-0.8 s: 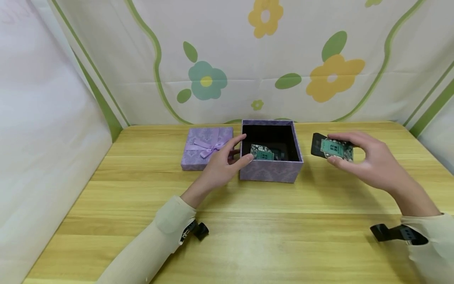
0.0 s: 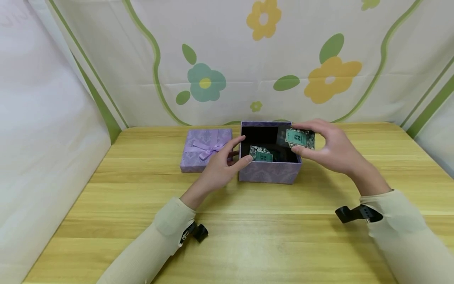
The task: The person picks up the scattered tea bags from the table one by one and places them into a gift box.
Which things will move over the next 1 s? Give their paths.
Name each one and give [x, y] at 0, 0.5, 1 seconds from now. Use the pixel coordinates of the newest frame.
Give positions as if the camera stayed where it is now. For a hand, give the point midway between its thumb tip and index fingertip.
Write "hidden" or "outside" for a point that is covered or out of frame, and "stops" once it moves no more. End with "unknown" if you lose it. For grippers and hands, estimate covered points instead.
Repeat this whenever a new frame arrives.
black and teal tea bag: [297, 138] [278, 137] [269, 138]
right hand: [293, 138] [276, 137] [266, 137]

